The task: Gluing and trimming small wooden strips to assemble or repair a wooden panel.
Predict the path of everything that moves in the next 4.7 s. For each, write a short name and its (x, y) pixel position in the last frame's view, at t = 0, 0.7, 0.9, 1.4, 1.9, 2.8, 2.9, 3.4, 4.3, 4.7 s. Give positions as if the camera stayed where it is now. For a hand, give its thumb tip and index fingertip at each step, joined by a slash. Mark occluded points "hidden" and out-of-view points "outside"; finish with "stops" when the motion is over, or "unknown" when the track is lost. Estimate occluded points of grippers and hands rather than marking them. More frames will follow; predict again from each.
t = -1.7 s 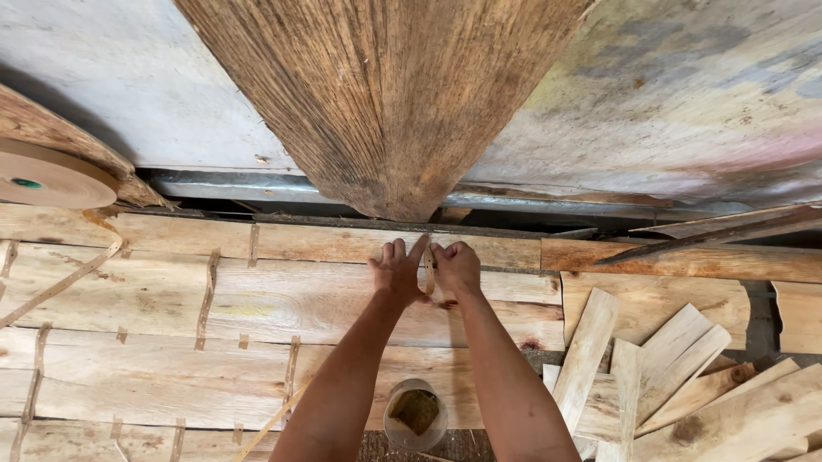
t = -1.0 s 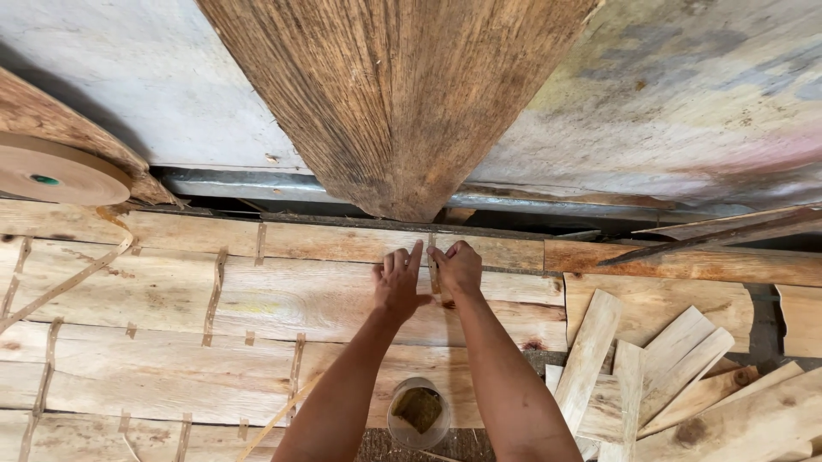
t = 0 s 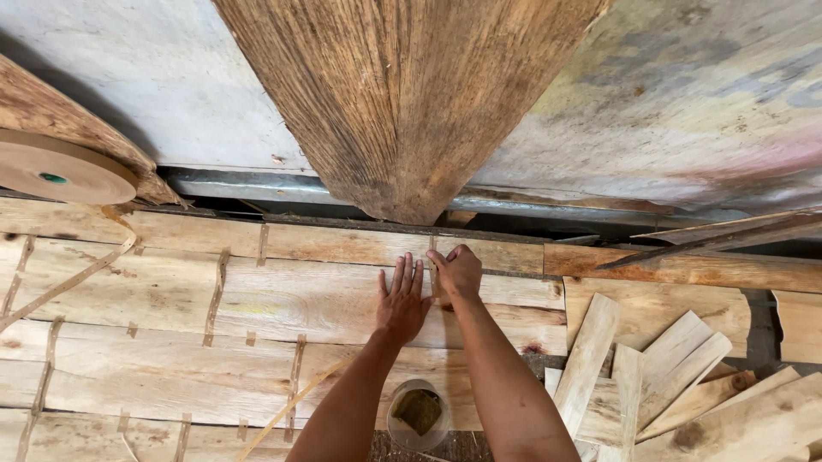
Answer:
short piece of brown paper tape: (434, 272) (433, 268) (433, 269) (433, 269) (435, 267) (434, 255) stops
left hand: (432, 299)/(418, 261) (434, 296)/(434, 290) (433, 293)/(433, 293) (431, 297)/(430, 298) (431, 296)/(431, 297) (446, 304)/(448, 303) stops
right hand: (426, 253)/(450, 266) (433, 252)/(450, 266) (432, 252)/(450, 265) (429, 257)/(453, 264) (428, 272)/(452, 262) (432, 270)/(451, 261) (434, 274)/(452, 261) (432, 262)/(452, 264) (433, 238)/(449, 264) (433, 228)/(447, 260)

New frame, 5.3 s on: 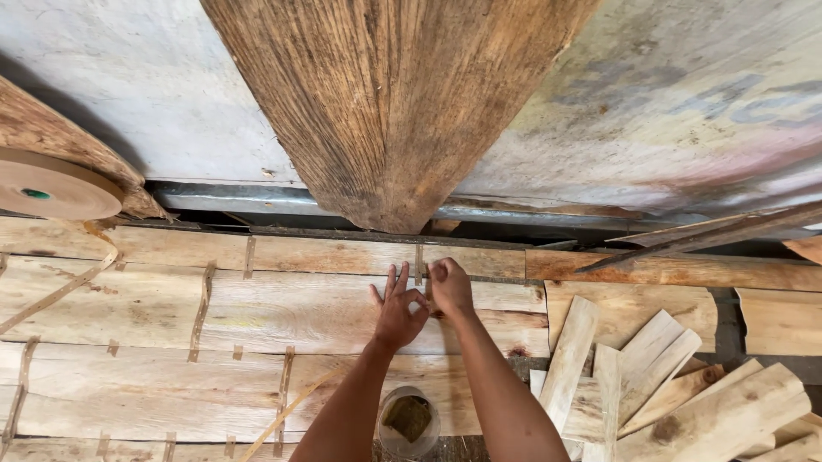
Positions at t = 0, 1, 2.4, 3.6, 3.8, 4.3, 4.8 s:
plastic cup with sponge: (407, 421) (407, 421) (407, 421) (408, 423) (392, 441) outside outside
left hand: (424, 310)/(423, 310) (400, 341)/(397, 339) (388, 369)/(386, 369) (342, 459)/(335, 443) outside outside outside
right hand: (429, 263)/(435, 271) (441, 323)/(441, 301) (441, 381)/(444, 375) (433, 437)/(435, 418) (418, 457)/(419, 442) outside outside

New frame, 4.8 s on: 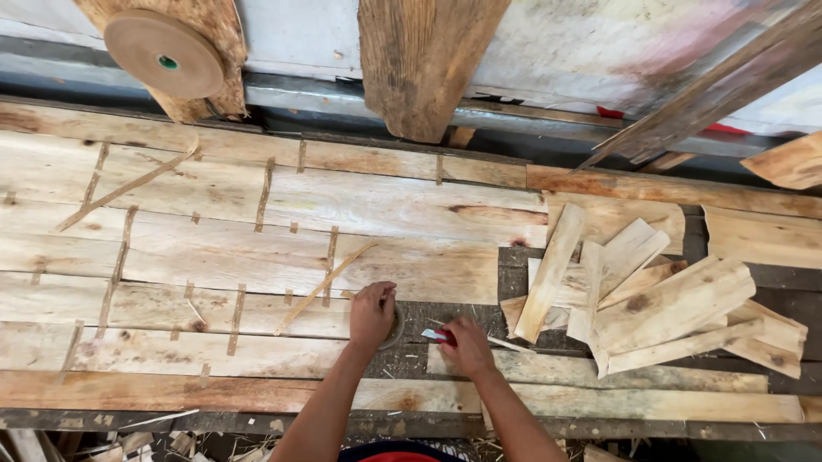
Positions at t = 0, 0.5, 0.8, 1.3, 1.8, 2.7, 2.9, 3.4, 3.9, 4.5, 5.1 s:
red utility knife: (439, 336) (453, 301) (454, 249) (441, 243) (442, 243) (442, 238) (441, 236) (438, 241) (443, 239) stops
left hand: (393, 293)/(393, 287) (405, 257)/(400, 242) (409, 232)/(407, 212) (415, 220)/(413, 197) (417, 222)/(412, 197) (417, 246)/(413, 197) (415, 242)/(413, 197) (414, 236)/(413, 196) (415, 234)/(413, 196) (420, 231)/(414, 202) (421, 237)/(412, 203)
right hand: (440, 346)/(446, 328) (449, 308)/(455, 299) (450, 248)/(454, 245) (438, 237)/(441, 236) (440, 235)/(441, 235) (431, 229)/(441, 231) (429, 231)/(442, 230) (426, 235)/(441, 235) (429, 236)/(443, 233) (438, 231)/(448, 231) (442, 235)/(448, 233)

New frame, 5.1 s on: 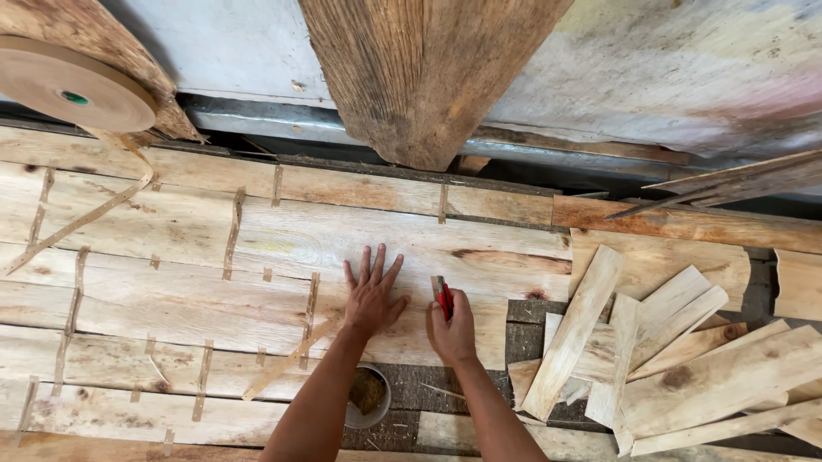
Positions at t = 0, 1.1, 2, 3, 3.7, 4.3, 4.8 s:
red utility knife: (444, 298) (448, 303) (449, 301) (404, 311) (410, 304) (409, 305) (398, 296)
left hand: (409, 298)/(399, 254) (400, 298)/(378, 246) (389, 298)/(353, 248) (380, 298)/(359, 251) stops
right hand: (434, 300)/(442, 296) (440, 300)/(445, 292) (440, 302)/(444, 293) (417, 324)/(406, 304) (421, 319)/(415, 298) (419, 320)/(414, 300) (405, 307)/(398, 287)

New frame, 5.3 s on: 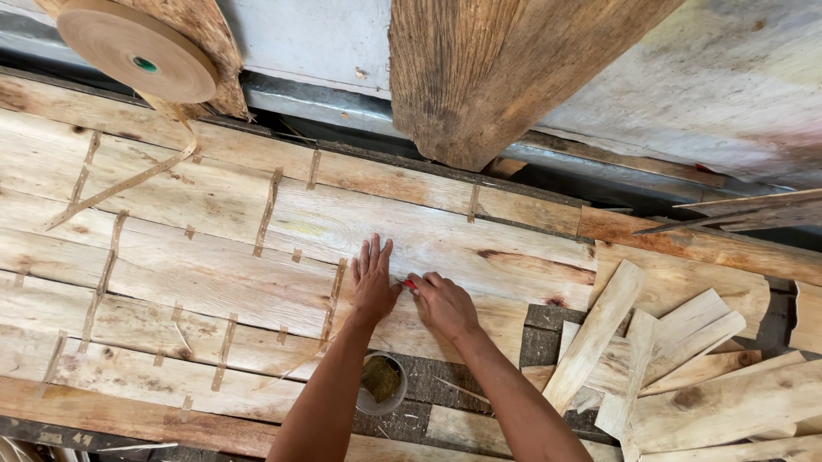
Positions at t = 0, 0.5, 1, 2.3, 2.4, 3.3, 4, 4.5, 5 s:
red utility knife: (410, 284) (407, 283) (410, 284) (423, 287) (424, 286) (439, 289) (462, 295) (466, 292) (494, 299)
left hand: (402, 287)/(387, 240) (404, 286)/(388, 239) (404, 286)/(388, 240) (406, 279)/(386, 241) (406, 279)/(386, 240) (406, 278)/(386, 239) (400, 274)/(400, 239) (443, 284)/(417, 241) (441, 285)/(417, 242)
right hand: (415, 297)/(411, 278) (415, 294)/(409, 276) (418, 297)/(411, 277) (433, 299)/(424, 279) (433, 299)/(425, 278) (448, 302)/(438, 283) (472, 304)/(464, 290) (476, 301)/(467, 285) (503, 308)/(494, 294)

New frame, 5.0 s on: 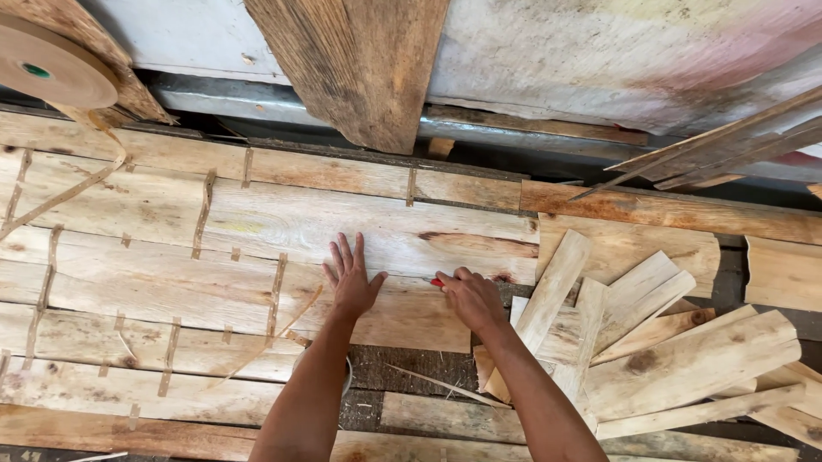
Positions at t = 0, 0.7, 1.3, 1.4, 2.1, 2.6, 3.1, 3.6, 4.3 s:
red utility knife: (438, 282) (472, 287) (504, 289) stops
thin wood veneer sliver: hidden hidden hidden hidden hidden (395, 271) (420, 325) (386, 275) (386, 275)
right hand: (445, 289)/(437, 277) (479, 294)/(471, 278) (511, 295)/(503, 285) (512, 290)/(506, 276) (413, 282)/(416, 275) (421, 264)/(415, 268) (426, 313)/(429, 315) (405, 283)/(408, 273) (400, 300)/(408, 277)

